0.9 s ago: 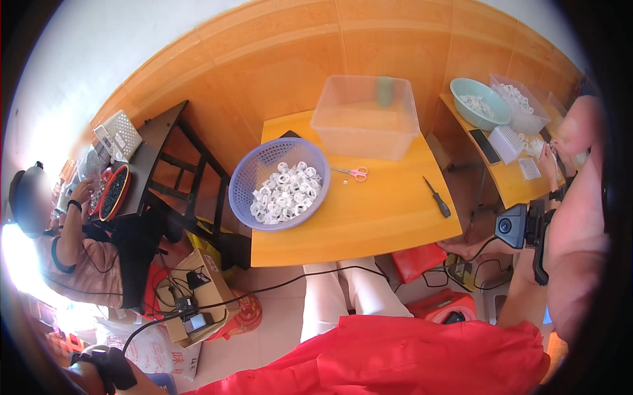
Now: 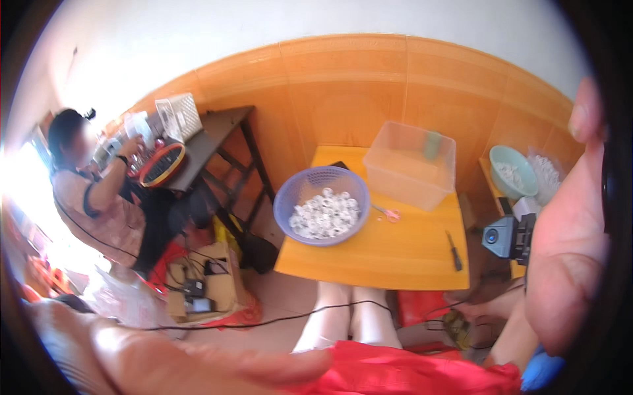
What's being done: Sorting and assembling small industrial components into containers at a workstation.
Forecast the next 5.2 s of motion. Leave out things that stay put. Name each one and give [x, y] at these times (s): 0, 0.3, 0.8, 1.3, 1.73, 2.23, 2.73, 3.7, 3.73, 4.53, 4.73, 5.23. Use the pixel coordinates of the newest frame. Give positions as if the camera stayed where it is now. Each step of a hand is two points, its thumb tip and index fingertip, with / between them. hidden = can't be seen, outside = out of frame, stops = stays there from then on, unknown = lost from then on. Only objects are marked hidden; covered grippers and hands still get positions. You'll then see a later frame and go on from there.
right hand: [585, 123]/[560, 73] [579, 104]/[558, 85] [547, 100]/[551, 86] [514, 128]/[544, 62] [485, 171]/[531, 66] [420, 224]/[482, 38] [399, 201]/[434, 23] [415, 216]/[419, 102] [416, 217]/[420, 104] [511, 227]/[516, 203] [503, 244]/[506, 232] [456, 200]/[470, 194]

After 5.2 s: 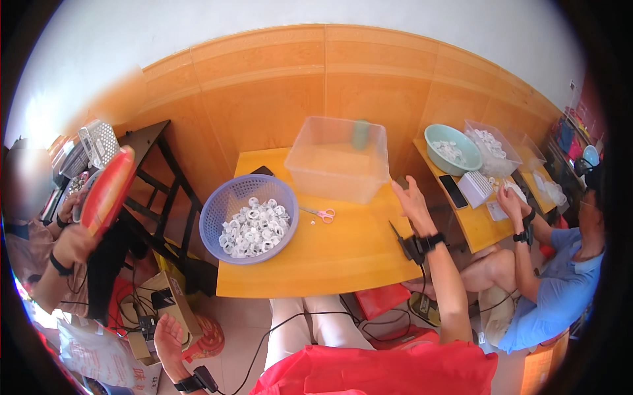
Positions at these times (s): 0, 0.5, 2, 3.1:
round red floral tray: [107, 193] [181, 290] [349, 258] [366, 258]
black-handled screwdriver: [400, 240] hidden [378, 215] [374, 226]
left hand: [155, 321]/[163, 314] [167, 350]/[172, 311] [312, 265]/[309, 266] [134, 353]/[85, 281]
right hand: [392, 188]/[406, 179] [396, 167]/[394, 169] [391, 225]/[387, 215] [447, 263]/[466, 192]

